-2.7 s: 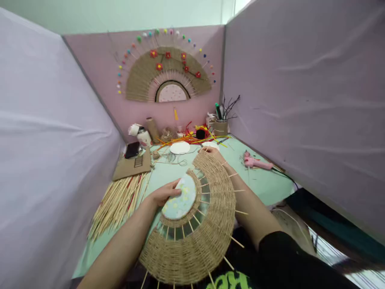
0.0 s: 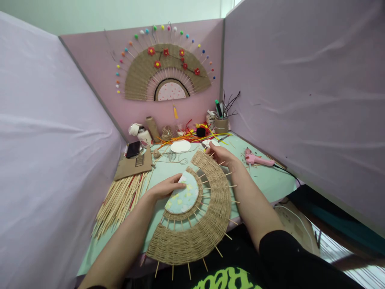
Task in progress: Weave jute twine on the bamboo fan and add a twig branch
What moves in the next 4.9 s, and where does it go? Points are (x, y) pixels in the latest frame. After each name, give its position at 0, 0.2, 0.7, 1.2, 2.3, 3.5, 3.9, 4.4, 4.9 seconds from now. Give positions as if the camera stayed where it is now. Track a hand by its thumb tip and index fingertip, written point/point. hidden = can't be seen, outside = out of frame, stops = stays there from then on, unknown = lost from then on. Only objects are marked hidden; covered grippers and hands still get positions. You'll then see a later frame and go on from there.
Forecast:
woven jute and bamboo fan with pale blue center: (200, 213) (199, 214) (197, 212) (196, 213) (194, 209) (186, 192) (185, 189) (183, 185) (179, 179)
left hand: (186, 186)/(190, 178) (188, 166)/(190, 161) (198, 148)/(199, 152) (194, 150)/(195, 151) (184, 180)/(186, 176) (170, 168)/(170, 165) (169, 166)/(169, 164) (165, 164)/(165, 162) (158, 162)/(159, 159)
right hand: (208, 140)/(206, 152) (207, 141)/(206, 153) (206, 142)/(204, 152) (204, 146)/(204, 155) (204, 145)/(204, 154) (208, 140)/(203, 148) (205, 142)/(204, 150) stops

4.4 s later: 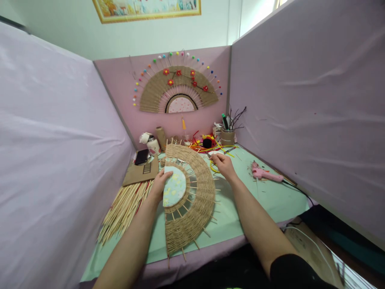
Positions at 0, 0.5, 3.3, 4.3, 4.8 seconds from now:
woven jute and bamboo fan with pale blue center: (189, 195) (186, 189) hidden (160, 167) (164, 168)
jute twine strand: (211, 157) (211, 157) (199, 168) stops
right hand: (212, 154)/(211, 161) (213, 154)/(210, 159) (200, 170)/(197, 171) (196, 170)/(197, 173) (196, 171)/(195, 174)

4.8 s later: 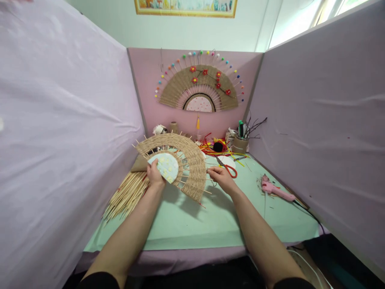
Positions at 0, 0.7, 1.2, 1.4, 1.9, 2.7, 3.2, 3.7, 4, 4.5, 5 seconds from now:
woven jute and bamboo fan with pale blue center: (174, 161) (178, 157) (176, 155) (180, 150) (179, 149) (172, 151) (172, 153) (178, 154) (178, 154) (182, 156) (188, 162)
jute twine strand: (208, 170) (211, 167) (211, 170) (217, 169) (220, 172) (218, 173) (213, 180) (221, 175) stops
left hand: (157, 159)/(155, 159) (176, 166)/(177, 160) (175, 163)/(175, 157) (181, 159)/(180, 153) (185, 160)/(182, 153) (177, 159)/(175, 154) (178, 160)/(175, 155) (181, 162)/(179, 156) (180, 162)/(179, 157) (181, 164)/(180, 158) (179, 162)/(182, 158)
right hand: (207, 171)/(205, 173) (212, 167)/(208, 166) (213, 172)/(209, 171) (219, 171)/(214, 170) (222, 172)/(219, 175) (222, 175)/(217, 180) (214, 184)/(210, 186) (222, 174)/(221, 179) stops

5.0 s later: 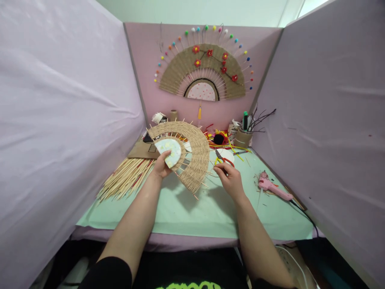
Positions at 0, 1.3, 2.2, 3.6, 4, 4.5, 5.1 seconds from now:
woven jute and bamboo fan with pale blue center: (182, 152) (187, 161) (186, 164) (181, 172) (184, 174) (184, 177) (183, 182)
jute twine strand: (213, 168) (218, 164) (216, 164) (212, 168) (214, 169) (215, 165) (222, 161)
left hand: (172, 152)/(176, 147) (173, 156)/(179, 151) (169, 156)/(175, 150) (164, 160)/(172, 161) (170, 165)/(175, 163) (169, 166)/(174, 164) (171, 170)/(176, 167)
right hand: (215, 168)/(214, 170) (222, 165)/(221, 166) (216, 167)/(214, 168) (214, 169)/(212, 170) (214, 169)/(214, 172) (217, 166)/(214, 167) (227, 163)/(222, 163)

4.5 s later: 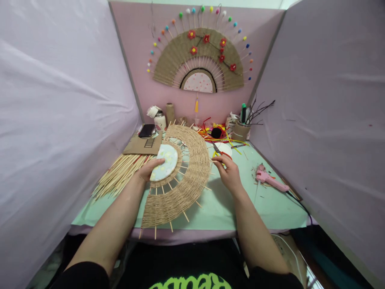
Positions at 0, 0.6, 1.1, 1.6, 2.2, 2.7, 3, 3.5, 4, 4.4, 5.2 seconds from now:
woven jute and bamboo fan with pale blue center: (181, 173) (181, 178) (182, 181) (174, 173) (170, 183) (173, 187) (172, 188) (174, 190) (174, 191) (176, 197) (177, 202)
jute twine strand: (212, 159) (220, 155) (219, 155) (205, 143) (199, 133) (199, 137) (200, 140) (195, 140) stops
left hand: (166, 161)/(171, 159) (168, 165)/(173, 162) (169, 169)/(174, 166) (157, 163)/(164, 158) (154, 171)/(161, 167) (156, 175)/(162, 173) (154, 175)/(161, 172) (155, 178)/(163, 175) (157, 179)/(165, 176) (159, 182)/(168, 179) (160, 186)/(169, 183)
right hand: (215, 160)/(212, 161) (225, 157)/(220, 157) (221, 157)/(219, 157) (202, 148)/(202, 149) (199, 135)/(201, 133) (200, 139)/(200, 134) (202, 141)/(201, 139) (195, 144)/(195, 145) (198, 138)/(199, 137) (197, 137)/(198, 133) (197, 140)/(196, 137)

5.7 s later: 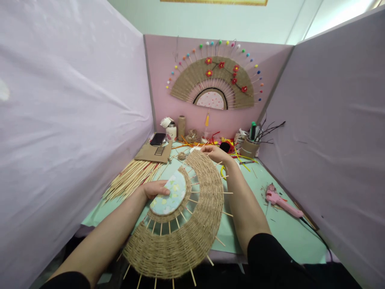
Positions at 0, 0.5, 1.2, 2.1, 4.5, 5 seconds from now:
woven jute and bamboo fan with pale blue center: (185, 213) (185, 213) (186, 217) (186, 211) (198, 201) (198, 201)
jute twine strand: (202, 150) (201, 145) (201, 146) (204, 149) (203, 164) (203, 164)
right hand: (200, 155)/(201, 154) (200, 146)/(204, 147) (201, 146)/(201, 146) (204, 150)/(203, 150) (202, 166)/(205, 167) (202, 166)/(205, 167)

